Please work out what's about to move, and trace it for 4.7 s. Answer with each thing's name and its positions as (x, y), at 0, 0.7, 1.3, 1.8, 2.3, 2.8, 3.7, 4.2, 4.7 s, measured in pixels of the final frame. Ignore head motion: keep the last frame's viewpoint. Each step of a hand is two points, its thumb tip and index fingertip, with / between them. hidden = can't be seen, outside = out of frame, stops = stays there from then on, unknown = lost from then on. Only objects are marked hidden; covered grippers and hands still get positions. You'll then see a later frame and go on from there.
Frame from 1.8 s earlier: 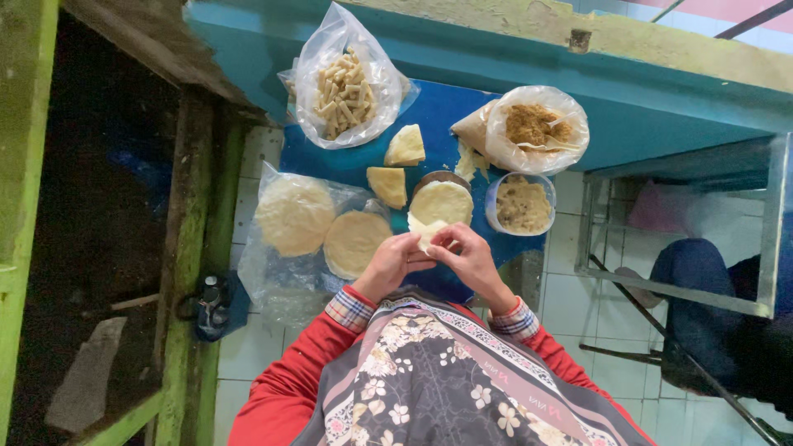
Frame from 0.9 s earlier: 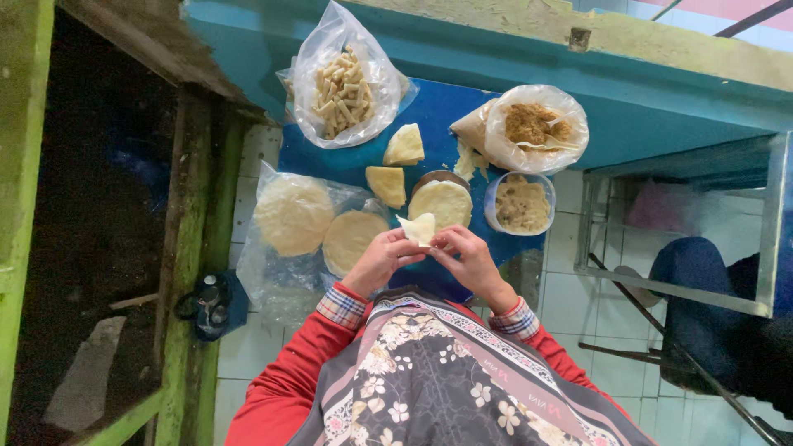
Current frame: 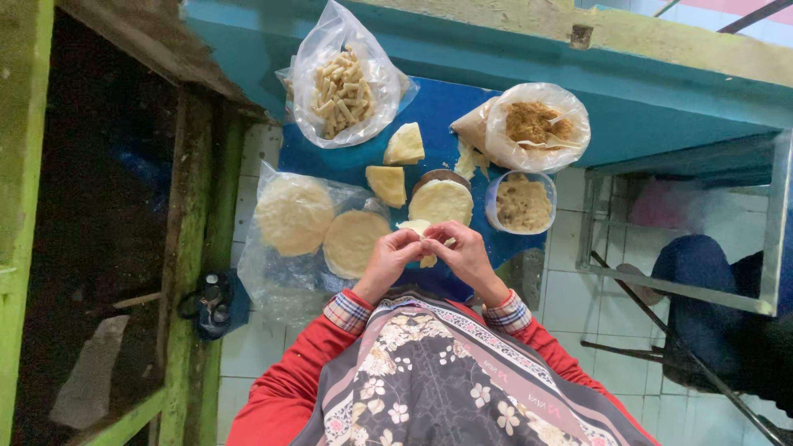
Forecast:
thin round pastry wrapper: (419, 238) (415, 235) (416, 236) (417, 228) (426, 239) (424, 235) (391, 237) (335, 225) (340, 233)
thin round pastry wrapper: hidden hidden hidden hidden hidden hidden (435, 229) (468, 217) (439, 211)
left hand: (420, 243)/(423, 246) (417, 233)/(414, 234) (410, 235)/(407, 235) (416, 234)/(419, 231) (416, 231)/(421, 228) (402, 212)/(407, 219) (370, 210)/(377, 220) (324, 206)/(333, 209) (327, 210)/(337, 217)
right hand: (429, 242)/(429, 235) (431, 234)/(426, 231) (434, 231)/(432, 231) (436, 226)/(435, 222) (436, 221)/(435, 223) (451, 216)/(446, 220) (458, 202)/(453, 205) (483, 196)/(478, 199) (465, 188)/(465, 190)

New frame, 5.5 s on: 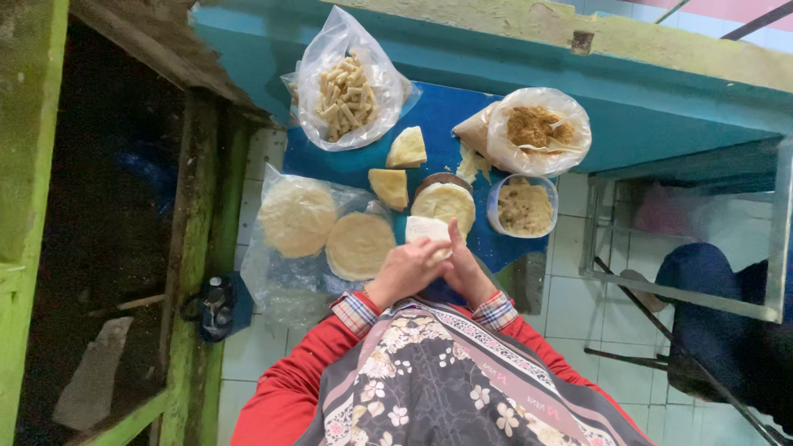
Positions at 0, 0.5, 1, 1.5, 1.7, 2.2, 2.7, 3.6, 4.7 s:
thin round pastry wrapper: (428, 235) (426, 252) (428, 236) (430, 233) (432, 230) (440, 218) (442, 217) (440, 218) (432, 243)
left hand: (443, 262)/(443, 243) (418, 238)/(418, 234) (417, 245)/(425, 222) (416, 239)/(424, 217) (425, 225)/(422, 213) (437, 221)/(437, 218) (427, 202)/(422, 204) (422, 204)/(415, 202) (435, 227)/(441, 218)
right hand: (450, 222)/(419, 228) (438, 225)/(429, 229) (423, 209)/(431, 207) (429, 206)/(435, 198) (429, 209)/(433, 198) (458, 219)/(440, 197) (448, 204)/(450, 194) (443, 191)/(450, 183) (455, 224)/(427, 224)

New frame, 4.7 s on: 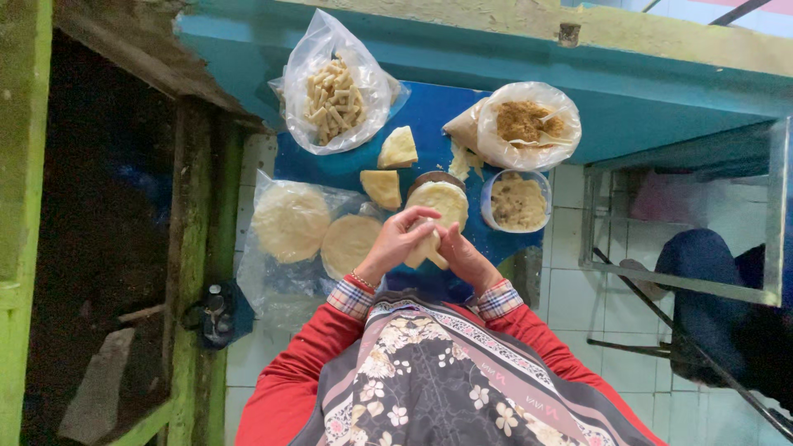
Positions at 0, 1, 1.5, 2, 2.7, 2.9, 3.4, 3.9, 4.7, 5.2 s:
thin round pastry wrapper: (428, 242) (436, 216) stops
small stack of round wrappers: (352, 245) (352, 245) (352, 245) (360, 247) (388, 236) (389, 240) (390, 238) (397, 242) (406, 250) (384, 252)
left hand: (430, 226)/(436, 217) (417, 204)/(421, 185) (398, 231)/(399, 215) (344, 257)/(328, 254) (390, 239)/(388, 236) (393, 245)/(388, 234) (394, 244)/(391, 237) (391, 245)/(388, 236) (404, 247)/(402, 238) (363, 249)/(362, 237)
right hand: (450, 221)/(422, 223) (460, 203)/(458, 190) (458, 211)/(455, 197) (436, 224)/(432, 213) (400, 238)/(398, 234) (400, 237)/(397, 235) (404, 231)/(398, 234) (406, 230)/(406, 230) (404, 227)/(405, 223) (447, 204)/(453, 205)

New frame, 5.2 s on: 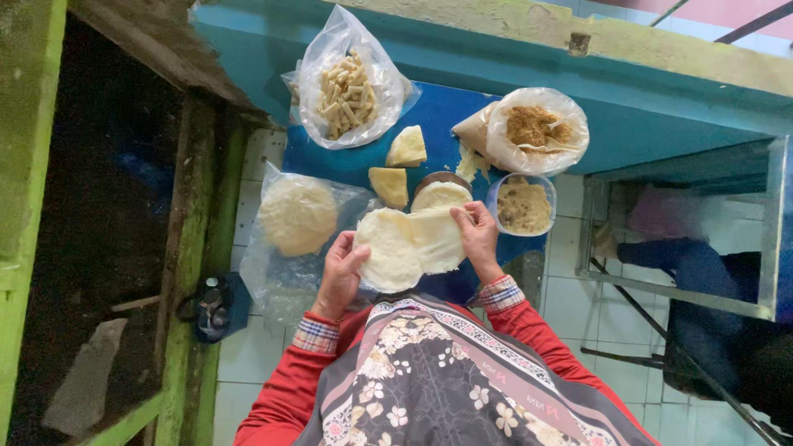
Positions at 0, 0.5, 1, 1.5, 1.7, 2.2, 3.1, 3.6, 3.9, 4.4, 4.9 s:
small stack of round wrappers: (388, 250) (348, 244) (354, 248) (354, 249) (360, 246) (371, 250) (407, 241) stops
thin round pastry wrapper: (437, 238) (486, 180) (444, 212) (440, 211) (433, 218) (440, 215) (444, 210) stops
left hand: (366, 246)/(365, 235) (332, 240)/(330, 228) (343, 244)/(340, 233) (347, 242)/(344, 231) (350, 241)/(347, 230) (365, 244)/(362, 234) (400, 239)/(400, 234) (406, 245)/(401, 238) (405, 248)/(403, 241) (406, 255)/(405, 246) (409, 240)/(409, 237)
right hand: (451, 206)/(457, 207) (486, 184)/(486, 186) (423, 217)/(429, 215) (444, 206)/(448, 203) (458, 197)/(460, 196) (465, 199)/(467, 195) (409, 247)/(412, 238) (411, 236)/(408, 238) (413, 235)/(411, 235) (412, 227)/(412, 229) (410, 228)/(413, 230)

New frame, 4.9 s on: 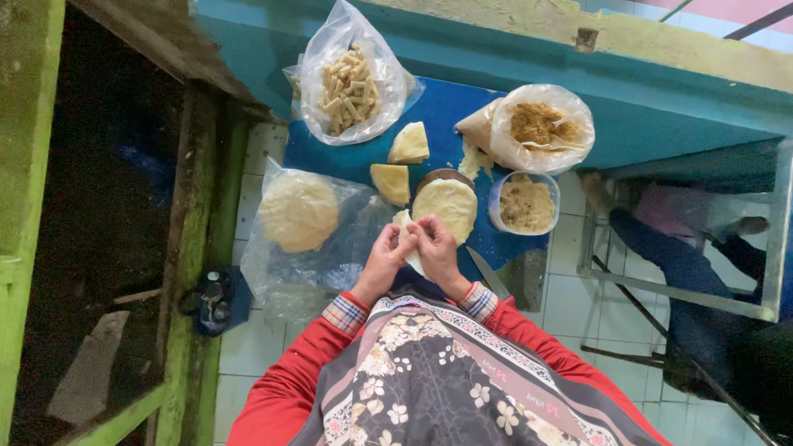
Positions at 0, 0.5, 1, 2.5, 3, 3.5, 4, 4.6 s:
small stack of round wrappers: (410, 243) (417, 239) (393, 241) (374, 249) (381, 245) stops
left hand: (411, 237)/(411, 233) (396, 236)/(397, 235) (371, 237)/(372, 237) (369, 242)/(369, 243) (378, 237)/(377, 237) (385, 236)/(384, 237) (378, 237)/(378, 239) (378, 236)/(378, 237)
right hand: (412, 225)/(415, 227) (442, 209)/(451, 211) (456, 189)/(464, 193) (454, 220)/(460, 215) (458, 245)/(462, 243) (418, 220)/(428, 220) (420, 205)/(427, 205) (420, 199)/(426, 201)

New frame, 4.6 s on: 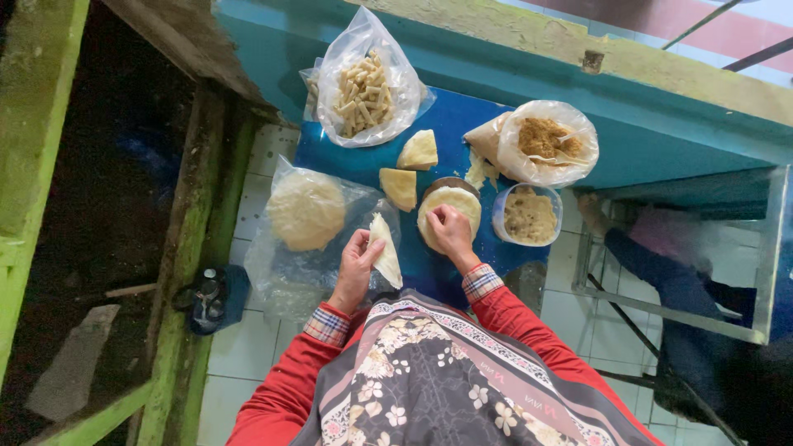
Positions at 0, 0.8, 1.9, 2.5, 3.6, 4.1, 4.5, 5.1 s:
small stack of round wrappers: (385, 250) (403, 250) (393, 239) (398, 240) (400, 242) stops
left hand: (381, 240)/(380, 241) (389, 233)/(399, 229) (391, 241)/(392, 244) (393, 238)/(394, 242) (397, 244)/(395, 241) (403, 250)/(397, 241) (395, 249)/(392, 242) (391, 240)/(392, 237)
right hand: (423, 206)/(429, 209) (425, 217)/(406, 214) (401, 245)/(402, 240) (409, 243)/(405, 239) (413, 240)/(407, 240) (409, 236)/(405, 239) (418, 224)/(411, 229) (416, 219)/(416, 222)

